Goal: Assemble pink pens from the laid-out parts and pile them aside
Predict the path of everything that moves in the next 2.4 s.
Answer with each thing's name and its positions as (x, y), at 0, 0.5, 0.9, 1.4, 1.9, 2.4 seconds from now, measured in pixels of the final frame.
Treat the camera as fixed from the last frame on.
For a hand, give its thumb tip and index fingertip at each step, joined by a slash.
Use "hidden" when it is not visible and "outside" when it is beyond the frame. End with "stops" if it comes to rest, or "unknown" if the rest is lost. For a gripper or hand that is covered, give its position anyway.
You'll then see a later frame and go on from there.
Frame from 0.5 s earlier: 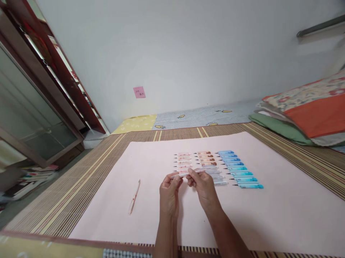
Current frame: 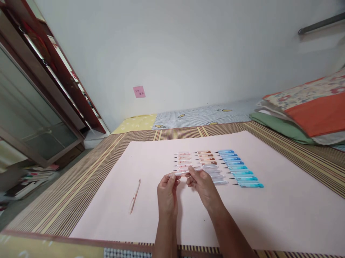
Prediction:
pink patterned pen: (187, 172) (185, 173) (183, 171) (182, 172) (178, 180) (150, 180)
left hand: (175, 174)/(175, 175) (177, 175)/(177, 175) (170, 173)/(171, 175) (170, 173)/(169, 175) (167, 172)/(169, 177) (153, 180)/(150, 186)
right hand: (187, 168)/(187, 173) (186, 169)/(186, 173) (192, 166)/(183, 169) (197, 164)/(184, 168) (189, 170)/(180, 177) (181, 180)/(183, 185)

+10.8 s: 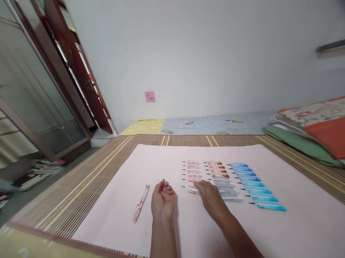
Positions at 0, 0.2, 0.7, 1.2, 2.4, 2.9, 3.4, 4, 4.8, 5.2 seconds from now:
pink patterned pen barrel: (194, 193) (194, 193) (194, 193) (194, 193) (194, 193) (194, 193) (194, 193) (194, 193) (194, 193) (195, 202)
thin white pen refill: (190, 188) (189, 190) (195, 190) (192, 180) hidden (197, 177) (197, 178) (197, 177) (198, 177) (174, 173)
left hand: (163, 182)/(162, 181) (165, 183)/(165, 182) (177, 181)/(177, 182) (180, 178)/(180, 181) (174, 181)/(173, 179) (179, 180)/(176, 179) (178, 180)/(177, 179) (186, 179)/(183, 177) (186, 180)/(185, 180) (169, 180)/(169, 177)
right hand: (199, 189)/(192, 186) (200, 190)/(193, 190) (201, 191)/(197, 191) (199, 183)/(195, 181) unknown

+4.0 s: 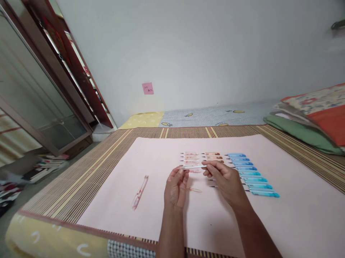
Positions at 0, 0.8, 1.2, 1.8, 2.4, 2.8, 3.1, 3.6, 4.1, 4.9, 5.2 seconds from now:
pink patterned pen barrel: (194, 190) (194, 190) (192, 189) (208, 161) (220, 161) (217, 164) (206, 168) (202, 167) stops
thin white pen refill: (193, 167) (194, 167) (171, 163) (184, 165) (189, 164) (190, 167) (189, 170) hidden hidden hidden hidden
left hand: (183, 169)/(180, 167) (183, 170)/(182, 170) (166, 170)/(166, 168) (173, 170)/(171, 169) (175, 170)/(174, 169) (175, 169)/(175, 170) (178, 169)/(178, 170) (181, 169)/(178, 169) (178, 167)/(179, 164) (183, 170)/(179, 166) (182, 168)/(181, 167)
right hand: (208, 164)/(203, 164) (207, 162)/(202, 160) (198, 189)/(197, 188) (211, 163)/(210, 162) (215, 164)/(213, 161) (212, 167)/(210, 164) (207, 170)/(205, 166) (208, 169)/(206, 166) (205, 168)/(204, 167) stops

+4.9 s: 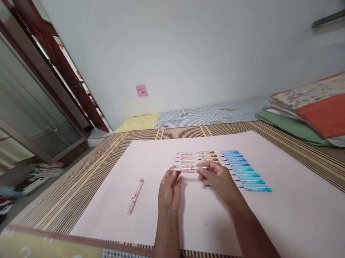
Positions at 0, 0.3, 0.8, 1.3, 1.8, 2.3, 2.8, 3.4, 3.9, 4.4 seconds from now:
left hand: (177, 172)/(174, 168) (176, 169)/(175, 168) (174, 169)/(175, 169) (179, 170)/(177, 167) (179, 170)/(176, 171) (180, 170)/(180, 174) (182, 171)/(182, 170) (179, 170)/(177, 171) (178, 170)/(176, 169) (175, 169)/(173, 169)
right hand: (197, 168)/(197, 167) (197, 168)/(198, 167) (198, 166)/(198, 167) (200, 168)/(201, 172) (193, 172)/(193, 175) (193, 173)/(195, 178) (193, 174)/(200, 184) (193, 173)/(192, 178) (199, 165)/(196, 170) (203, 163)/(192, 165)

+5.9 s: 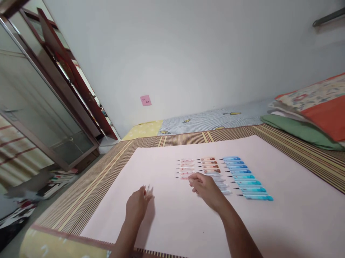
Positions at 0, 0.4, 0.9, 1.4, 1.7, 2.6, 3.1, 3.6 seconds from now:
pink patterned pen barrel: (147, 191) (146, 205) (145, 205) (142, 204) (142, 204) (142, 205) (141, 205) (141, 201)
left hand: (150, 194)/(147, 196) (133, 202)/(132, 207) (139, 219)/(138, 224) (137, 218)/(135, 222) (137, 218)/(134, 224) (136, 219)/(133, 226) (135, 221)/(131, 224) (140, 209)/(137, 226)
right hand: (189, 179)/(189, 183) (190, 180)/(190, 185) (189, 181)/(189, 185) (188, 184)/(187, 187) (188, 184)/(188, 187) (188, 185)/(188, 188) (190, 184)/(190, 188) (218, 163)/(215, 162)

